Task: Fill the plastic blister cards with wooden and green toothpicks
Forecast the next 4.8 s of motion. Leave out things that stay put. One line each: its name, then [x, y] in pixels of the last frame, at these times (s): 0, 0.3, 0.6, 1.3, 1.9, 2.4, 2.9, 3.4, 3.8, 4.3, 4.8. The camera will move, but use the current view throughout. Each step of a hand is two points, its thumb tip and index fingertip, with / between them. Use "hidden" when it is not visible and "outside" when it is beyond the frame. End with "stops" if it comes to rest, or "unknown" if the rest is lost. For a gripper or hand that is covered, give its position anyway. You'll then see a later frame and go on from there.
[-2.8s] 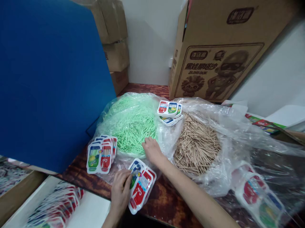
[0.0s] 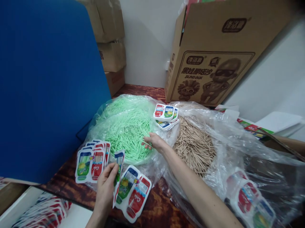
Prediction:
red and green soda-print blister card: [118, 175] [124, 155] [133, 140] [126, 172] [126, 185] [126, 187] [123, 188] [119, 189] [124, 193] [126, 192] [131, 190]
bunch of green toothpicks: [147, 144] [149, 143] [143, 154] [159, 183] [163, 200] [165, 200] [145, 142] [156, 195] [167, 196] [166, 202] [167, 201]
left hand: [119, 167]/[119, 167] [125, 155]/[124, 156] [133, 141]/[133, 141] [133, 167]/[131, 161] [134, 183]/[129, 178] [132, 182]/[128, 177] unknown
right hand: [142, 140]/[144, 139] [145, 136]/[148, 136] [138, 146]/[141, 147] [153, 189]/[153, 192] [158, 197]/[154, 198] [159, 197]/[153, 196] [141, 143]/[142, 145] [151, 185]/[149, 184] [163, 195]/[158, 196] [163, 200]/[157, 200] [163, 199]/[158, 198]

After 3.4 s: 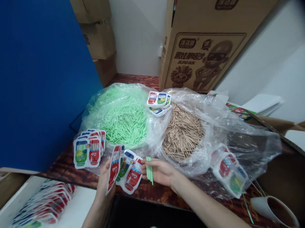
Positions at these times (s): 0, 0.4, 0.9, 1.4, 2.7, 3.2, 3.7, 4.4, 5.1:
red and green soda-print blister card: [116, 167] [121, 169] [123, 169] [127, 168] [137, 176] [141, 183] [157, 195] [159, 181] [160, 181]
bunch of green toothpicks: [150, 170] [160, 169] [159, 174] [160, 174] [160, 173] [161, 173] [171, 158] [161, 172] [154, 177]
left hand: [122, 162]/[119, 157] [128, 164]/[124, 159] [130, 165]/[126, 161] [132, 164]/[128, 161] [136, 166]/[135, 165] [136, 171]/[136, 170] [153, 178]/[152, 178] [153, 172]/[152, 169] [157, 181]/[158, 178]
right hand: [145, 162]/[144, 162] [155, 169]/[151, 170] [156, 173]/[151, 174] [157, 173]/[152, 173] [156, 172]/[151, 173] [157, 173]/[153, 174] [172, 153]/[169, 155] [166, 176]/[159, 171] [168, 181]/[160, 184]

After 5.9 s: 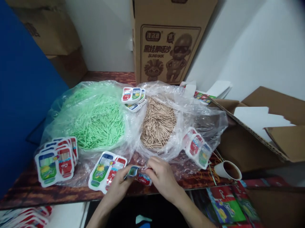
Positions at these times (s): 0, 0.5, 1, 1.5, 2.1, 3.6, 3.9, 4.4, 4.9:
red and green soda-print blister card: [138, 175] [137, 172] [132, 172] [129, 174] [131, 174] [120, 170] [120, 170] [119, 170] [122, 170]
bunch of wooden toothpicks: hidden hidden hidden [164, 129] [164, 127] [144, 165] [144, 167] stops
left hand: [138, 173]/[142, 174] [139, 169]/[139, 173] [135, 171]/[134, 174] [132, 172]/[133, 172] [136, 172]/[135, 174] [124, 169]/[123, 167] [124, 169]/[123, 167] [122, 169]/[121, 167] [125, 168]/[125, 166]
right hand: [144, 168]/[150, 176] [151, 144]/[152, 152] [158, 135]/[159, 134] [159, 124]/[162, 125] [160, 122]/[162, 124] [141, 166]/[138, 167] [141, 168]/[137, 169] stops

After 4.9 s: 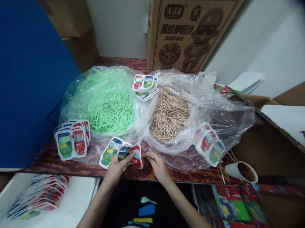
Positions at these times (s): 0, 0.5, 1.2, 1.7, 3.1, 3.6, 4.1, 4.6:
red and green soda-print blister card: [131, 155] [131, 155] [131, 156] [131, 156] [135, 159] [136, 160] stops
bunch of wooden toothpicks: [151, 156] [151, 156] [151, 157] [151, 157] [157, 144] [157, 147] stops
left hand: [133, 154]/[133, 153] [134, 154]/[133, 153] [133, 155]/[132, 153] [134, 155]/[134, 153] [139, 160]/[139, 158] [140, 161]/[138, 161] stops
right hand: [148, 157]/[143, 158] [147, 156]/[143, 158] [147, 157]/[143, 158] [147, 156]/[143, 158] [152, 143]/[147, 144] [153, 148]/[146, 148] [153, 148]/[147, 149] [153, 149]/[147, 151]

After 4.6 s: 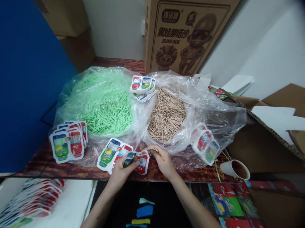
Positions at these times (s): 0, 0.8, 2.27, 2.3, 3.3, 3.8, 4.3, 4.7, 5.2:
red and green soda-print blister card: [136, 161] [144, 160] [142, 156] [142, 155] [107, 149] [63, 145] [65, 148] stops
bunch of wooden toothpicks: [155, 150] [157, 143] [148, 149] [148, 149] hidden hidden hidden hidden hidden
left hand: [140, 162]/[139, 161] [147, 160]/[145, 161] [144, 158]/[143, 155] [144, 158]/[143, 155] [103, 150]/[102, 150] [65, 140]/[42, 136] [108, 149]/[104, 151] [103, 150]/[104, 151] [108, 151]/[110, 151]
right hand: [152, 150]/[146, 151] [155, 140]/[153, 142] [152, 146]/[147, 143] [153, 146]/[149, 141] [155, 150]/[151, 148] [150, 155]/[148, 156] [141, 161]/[139, 163] [142, 163]/[139, 166] [123, 120]/[122, 123]

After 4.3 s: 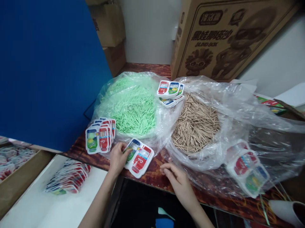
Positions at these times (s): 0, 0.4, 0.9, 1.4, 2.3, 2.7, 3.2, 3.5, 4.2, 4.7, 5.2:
red and green soda-print blister card: [138, 158] [138, 156] [144, 157] [140, 154] [125, 147] [157, 150] [153, 146] [148, 146] [145, 157] [150, 159] [161, 157]
bunch of green toothpicks: hidden hidden hidden hidden [143, 114] [150, 128] [165, 157] [168, 164] [168, 167] [167, 168] [170, 169]
left hand: [132, 149]/[128, 150] [128, 148]/[129, 150] [133, 151]/[134, 151] [131, 149]/[133, 150] [122, 140]/[125, 141] [149, 140]/[152, 143] [149, 143]/[147, 145] [146, 145]/[143, 146] [140, 148]/[139, 149] [144, 150]/[140, 150] [144, 151]/[141, 151]
right hand: [165, 169]/[161, 171] [166, 172]/[161, 173] [149, 123]/[147, 126] [145, 125]/[145, 125] [140, 119]/[143, 122] unknown

